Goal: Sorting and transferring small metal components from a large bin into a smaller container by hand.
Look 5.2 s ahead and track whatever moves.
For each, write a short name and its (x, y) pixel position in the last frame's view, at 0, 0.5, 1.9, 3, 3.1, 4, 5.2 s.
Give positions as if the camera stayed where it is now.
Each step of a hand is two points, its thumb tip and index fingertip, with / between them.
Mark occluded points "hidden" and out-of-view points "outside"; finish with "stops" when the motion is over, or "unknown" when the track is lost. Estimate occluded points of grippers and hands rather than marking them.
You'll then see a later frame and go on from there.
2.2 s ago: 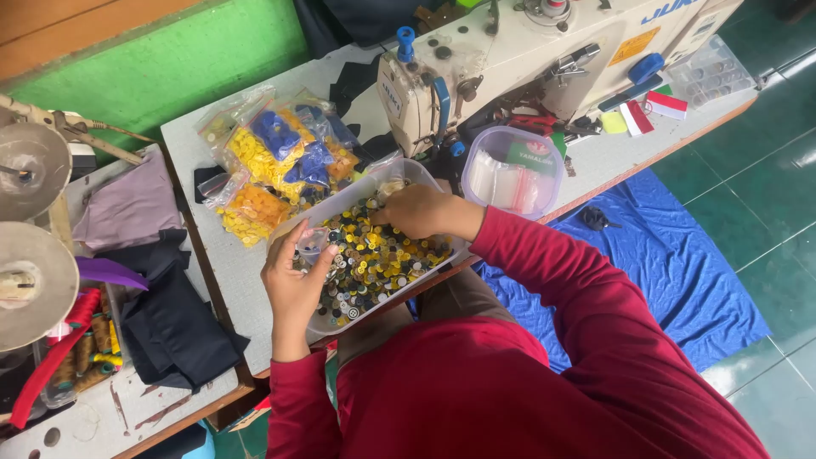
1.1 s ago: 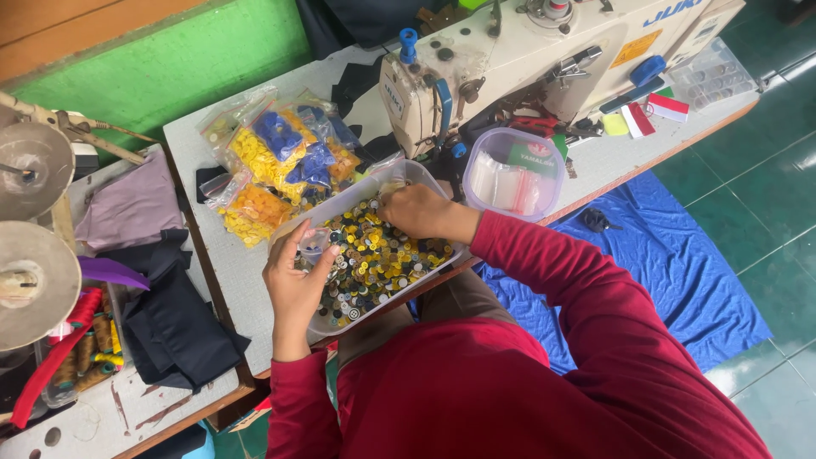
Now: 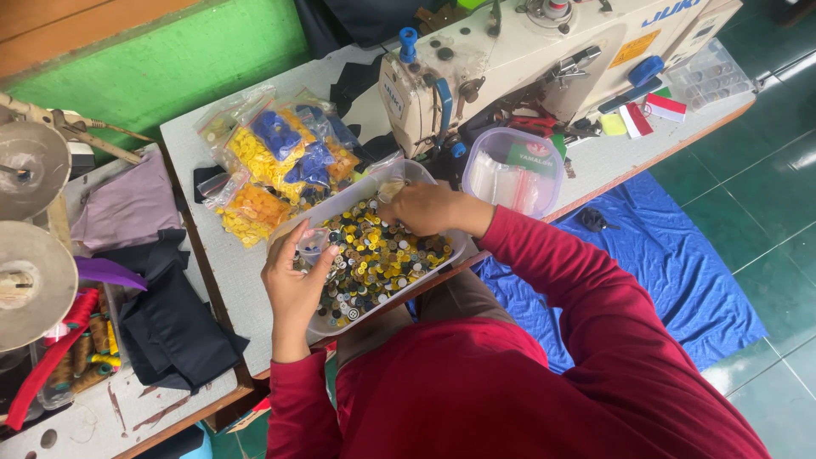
right hand: (408, 221)/(397, 221) (415, 212)/(415, 214) (399, 218)/(392, 217) (386, 226)/(387, 222) (390, 232)/(392, 228) (377, 229)/(382, 229) (419, 218)/(417, 218)

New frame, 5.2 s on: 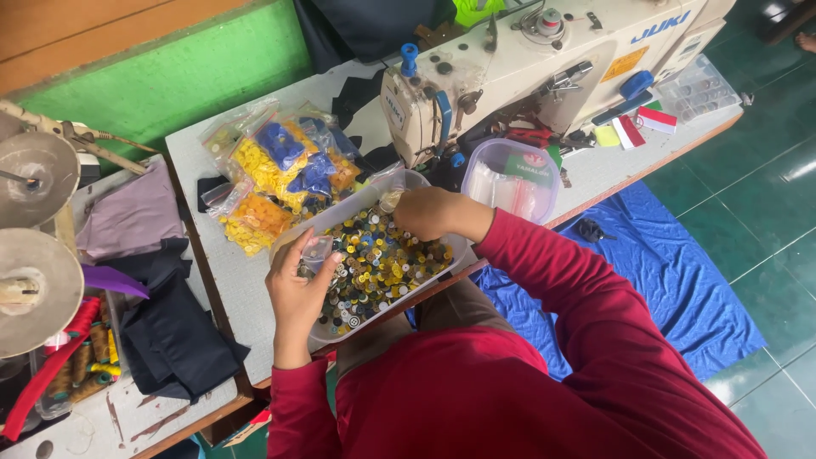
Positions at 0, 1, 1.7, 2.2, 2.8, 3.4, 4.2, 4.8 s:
right hand: (418, 228)/(416, 227) (396, 231)/(390, 231) (369, 245)/(347, 252) (398, 225)/(396, 230) (386, 234)/(383, 235) (387, 239)/(386, 237) (329, 242)/(316, 252) (417, 232)/(393, 229)

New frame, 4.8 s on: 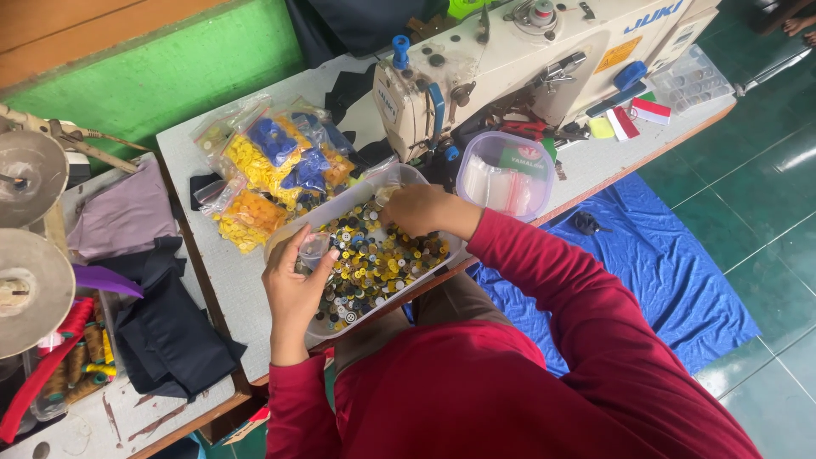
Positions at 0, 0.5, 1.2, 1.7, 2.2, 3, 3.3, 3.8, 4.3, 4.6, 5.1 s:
right hand: (412, 228)/(388, 226) (400, 216)/(399, 214) (393, 221)/(392, 219) (388, 216)/(387, 217) (394, 217)/(393, 218) (392, 214)/(393, 217) (392, 217)/(393, 221) (391, 225)/(387, 225) (363, 221)/(365, 218) (375, 212)/(353, 197) (354, 178)/(342, 144)

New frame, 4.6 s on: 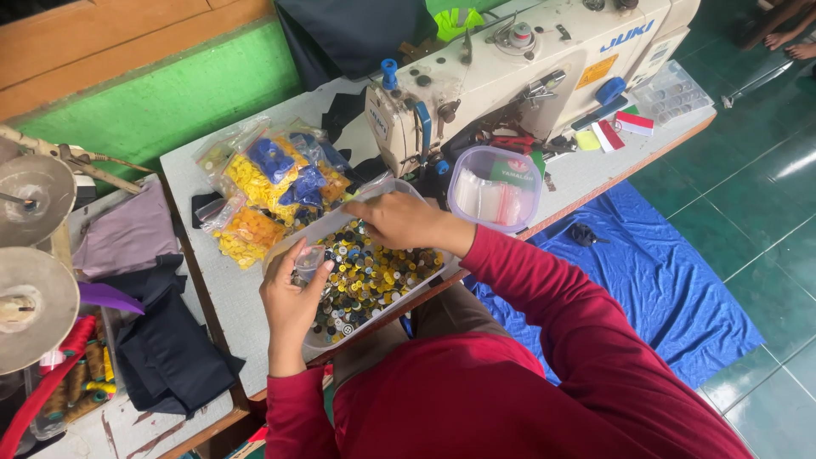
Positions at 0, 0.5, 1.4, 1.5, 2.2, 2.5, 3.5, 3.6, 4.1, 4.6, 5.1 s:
right hand: (370, 225)/(349, 210) (349, 191)/(336, 159) (362, 224)/(360, 231) (369, 214)/(367, 221) (376, 218)/(378, 224) (379, 221)/(377, 223) (351, 249)/(352, 250) (351, 248)/(341, 250) (367, 248)/(359, 255) (374, 247)/(379, 254) (367, 247)/(366, 254)

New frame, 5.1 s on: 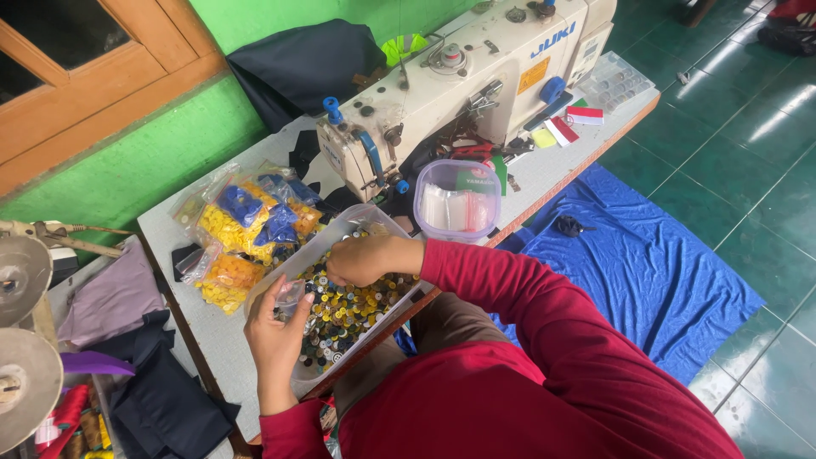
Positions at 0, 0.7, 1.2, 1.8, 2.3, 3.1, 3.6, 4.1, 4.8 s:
small blue button: hidden hidden (316, 282) (291, 287) hidden hidden hidden hidden hidden
right hand: (347, 274)/(348, 281) (349, 279)/(349, 286) (319, 272)/(308, 277) (294, 292)/(281, 296) (383, 258)/(386, 256) (373, 244)/(372, 244) (364, 253)/(360, 251) (357, 248)/(359, 245) (366, 262)/(364, 257)

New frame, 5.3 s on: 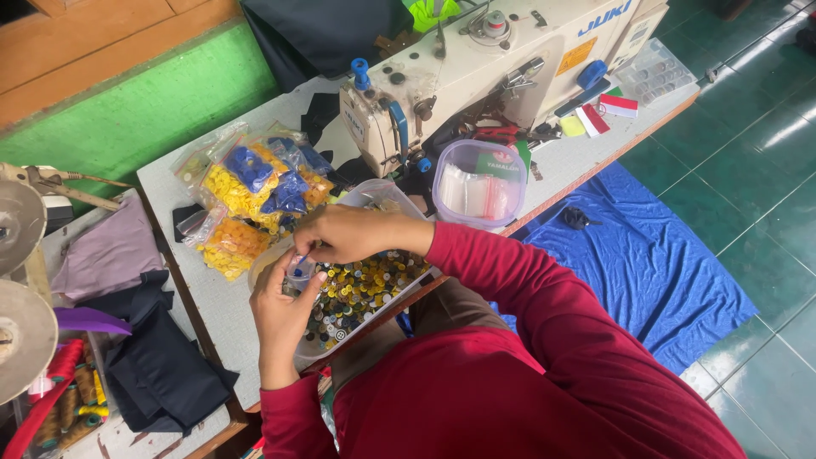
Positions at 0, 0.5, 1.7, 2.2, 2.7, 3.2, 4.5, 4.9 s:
small grey button: hidden hidden hidden hidden hidden hidden (339, 246) (315, 260)
right hand: (308, 258)/(307, 258) (393, 236)/(400, 231) (379, 229)/(381, 233) (378, 224)/(382, 231) (378, 231)/(379, 236) (381, 230)/(384, 228) (345, 245)/(333, 245) (322, 264)/(311, 258)

